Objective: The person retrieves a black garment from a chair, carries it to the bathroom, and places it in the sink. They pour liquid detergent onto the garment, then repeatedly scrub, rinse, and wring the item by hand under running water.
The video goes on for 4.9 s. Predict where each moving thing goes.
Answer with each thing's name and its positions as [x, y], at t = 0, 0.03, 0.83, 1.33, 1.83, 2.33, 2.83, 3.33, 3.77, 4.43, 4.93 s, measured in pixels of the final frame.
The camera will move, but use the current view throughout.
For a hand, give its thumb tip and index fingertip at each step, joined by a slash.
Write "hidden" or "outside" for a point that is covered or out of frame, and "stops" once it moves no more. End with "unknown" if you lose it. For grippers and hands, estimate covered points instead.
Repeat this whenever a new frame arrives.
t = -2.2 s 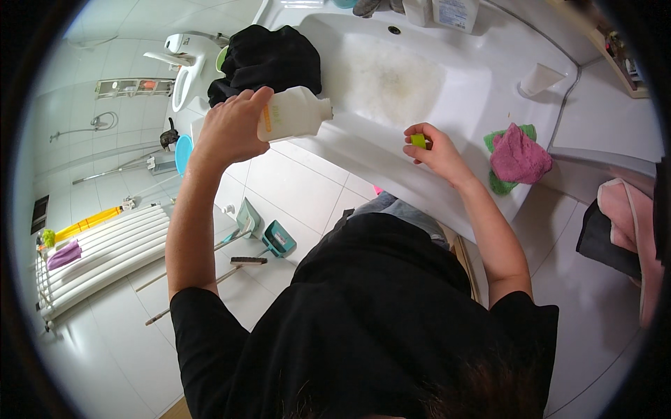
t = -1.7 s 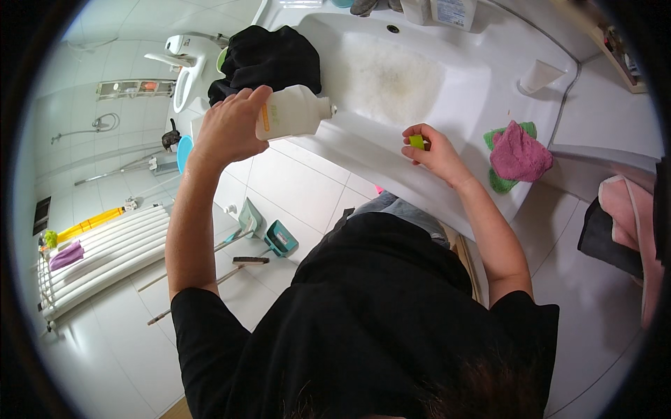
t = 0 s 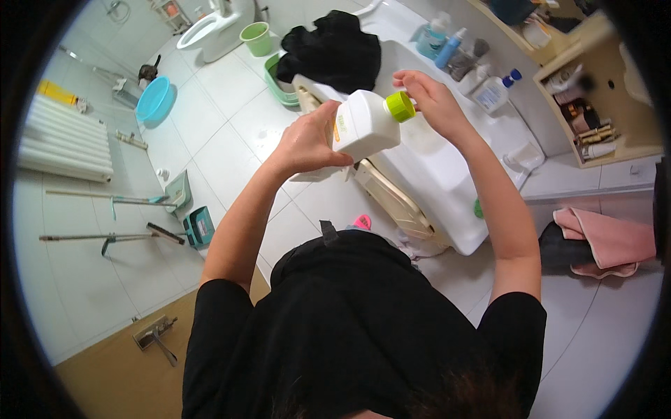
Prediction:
white detergent bottle: [351, 132] [340, 136] [301, 236] [333, 252] [373, 232] [373, 229] [373, 229] [373, 229] hidden hidden hidden
lime green bottle cap: [399, 106] [386, 109] [325, 225] [354, 250] [369, 241] [380, 233] [380, 233] [380, 233] hidden hidden hidden
black garment: [333, 52] [333, 52] [333, 52] [333, 52] [333, 52] [333, 52] [333, 52] [333, 52] [333, 52] [333, 52] [355, 75]
left hand: [343, 161]/[340, 113] [335, 165]/[332, 117] [303, 254]/[305, 226] [337, 256]/[342, 246] [346, 278]/[342, 264] [337, 254]/[335, 240] [287, 142]/[276, 129] [310, 79]/[321, 38] [323, 77]/[336, 51] [321, 78]/[335, 52] [326, 81]/[345, 54]
right hand: [399, 87]/[394, 95] [392, 89]/[379, 89] [329, 228]/[331, 221] [346, 255]/[349, 241] [374, 240]/[382, 229] [352, 242]/[352, 231] [341, 90]/[348, 69] [382, 101]/[389, 85] [410, 140]/[419, 132] [395, 137]/[397, 127] [394, 146]/[391, 135]

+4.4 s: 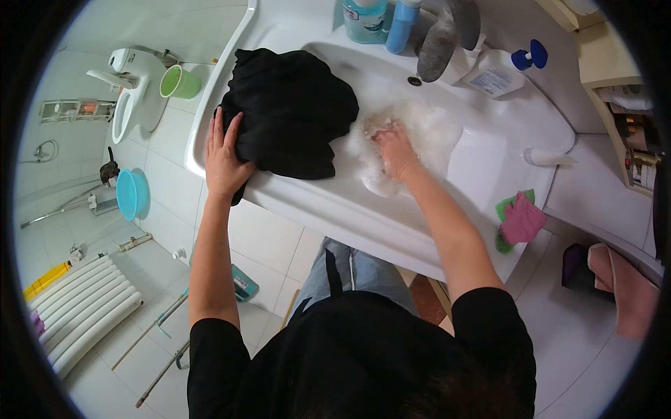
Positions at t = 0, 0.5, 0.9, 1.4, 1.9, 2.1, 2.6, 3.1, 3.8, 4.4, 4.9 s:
black garment: [290, 112] [290, 110] [354, 110] [368, 119] [375, 125] [370, 121] [356, 122] [365, 121] [374, 119] [367, 124] [368, 122]
left hand: [250, 155]/[244, 113] [258, 157]/[257, 110] [392, 199]/[421, 180] [345, 143]/[349, 102] [390, 153]/[403, 122] [335, 133]/[348, 104] [326, 131]/[335, 120] [343, 163]/[350, 144] [351, 182]/[357, 176] [314, 152]/[321, 147] [311, 141]/[314, 138]
right hand: [380, 152]/[377, 135] [383, 168]/[375, 154] [403, 135]/[409, 108] [396, 158]/[401, 134] [398, 156]/[405, 127] [406, 150]/[426, 117] [401, 164]/[401, 154] [402, 149]/[412, 132] [403, 135]/[412, 143] [349, 157]/[352, 152] [345, 167]/[346, 151]

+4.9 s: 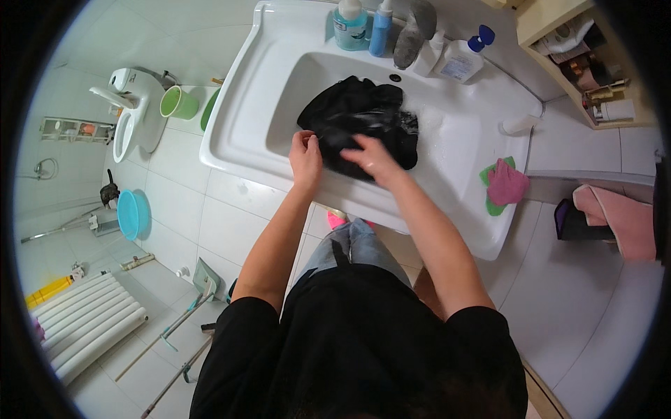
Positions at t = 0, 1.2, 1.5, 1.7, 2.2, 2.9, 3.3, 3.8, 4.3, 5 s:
black garment: [359, 123] [369, 133] [364, 135] [375, 131] [374, 127] [363, 134] [355, 139] [365, 135] [369, 138] [372, 123]
left hand: [312, 136]/[314, 134] [368, 199]/[378, 182] [363, 192]/[365, 167] [368, 186]/[366, 157] [327, 137]/[325, 117] [369, 192]/[377, 168] [314, 149]/[303, 138] [349, 146]/[355, 132] [336, 120]/[334, 124] [365, 136]/[363, 114]
right hand: [343, 154]/[343, 143] [371, 132]/[373, 132] [405, 122]/[410, 116] [397, 128]/[406, 114] [400, 154]/[399, 154] [383, 127]/[368, 116] [383, 172]/[386, 157] [389, 163]/[386, 141] [413, 139]/[407, 144] [390, 133]/[384, 119]

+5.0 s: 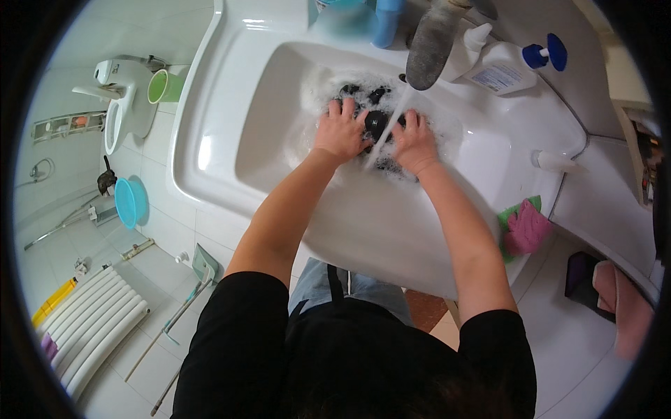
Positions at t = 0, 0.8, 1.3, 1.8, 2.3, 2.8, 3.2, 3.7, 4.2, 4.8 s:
black garment: [374, 126] [391, 149] [386, 132] [382, 141] [377, 133] [377, 131] [375, 118] [377, 149] [379, 131] [380, 148]
grey faucet lever: [469, 3] [469, 3] [469, 3] outside [473, 22] stops
left hand: [364, 143]/[363, 115] [357, 157]/[358, 133] [362, 132]/[363, 107] [476, 39]/outside [367, 128]/[376, 82] [364, 145]/[371, 117] [370, 114]/[374, 102] [359, 168]/[385, 132] [370, 120]/[377, 104] [359, 174]/[391, 135]
right hand: [396, 139]/[389, 121] [370, 161]/[379, 123] [387, 150]/[399, 113] [374, 180]/[363, 157] [388, 158]/[395, 121] [386, 156]/[397, 127] [387, 123]/[400, 104] [385, 183]/[381, 145] [394, 127]/[395, 112] [380, 185]/[375, 154]

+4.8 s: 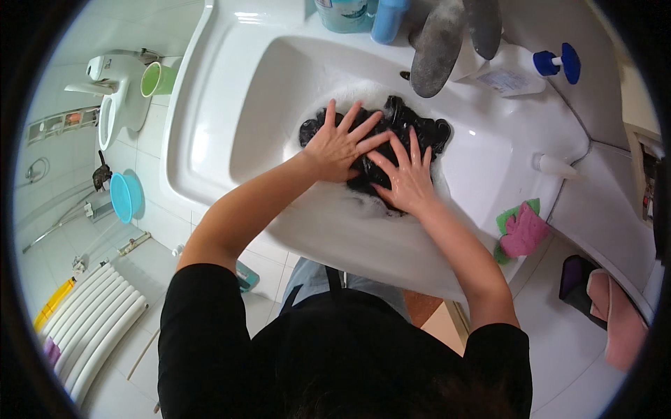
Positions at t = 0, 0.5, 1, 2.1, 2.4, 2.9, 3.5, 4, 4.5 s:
black garment: [377, 147] [375, 126] [384, 144] [368, 135] [359, 112] [380, 109] [378, 118] [379, 124] [380, 126]
left hand: [355, 173]/[389, 134] [370, 122]/[374, 105] [348, 149]/[366, 109] [318, 92]/[327, 66] [356, 184]/[360, 173] [387, 169]/[376, 145] [376, 167]/[367, 152] [374, 158]/[369, 149] [367, 132]/[356, 99]
right hand: [376, 184]/[372, 153] [387, 132]/[397, 113] [394, 169]/[400, 136] [393, 191]/[390, 169] [367, 147]/[368, 130] [406, 148]/[408, 116] [426, 164]/[439, 154] [428, 179]/[438, 172] [449, 179]/[454, 177]

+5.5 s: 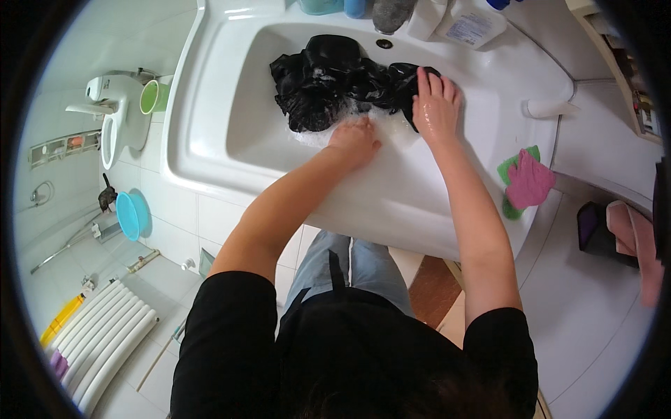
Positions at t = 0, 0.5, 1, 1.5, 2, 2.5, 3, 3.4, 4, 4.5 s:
black garment: [351, 84] [355, 85] [355, 81] [334, 85] [327, 94] [340, 98] [343, 98] [341, 92] [344, 105] [332, 102]
left hand: [377, 143]/[369, 118] [369, 132]/[361, 122] [352, 104]/[357, 92] [341, 107]/[330, 89] [334, 90]/[352, 92] [309, 86]/[314, 84] [354, 111]/[370, 117] [347, 98]/[361, 91] [339, 129]/[340, 126] [350, 106]/[363, 97]
right hand: [421, 101]/[421, 73] [415, 111]/[418, 88] [411, 122]/[411, 97] [395, 134]/[399, 111] [325, 145]/[338, 119] [390, 93]/[399, 103] [382, 132]/[386, 113] [364, 94]/[371, 94] [389, 155]/[390, 123] [334, 148]/[345, 124]

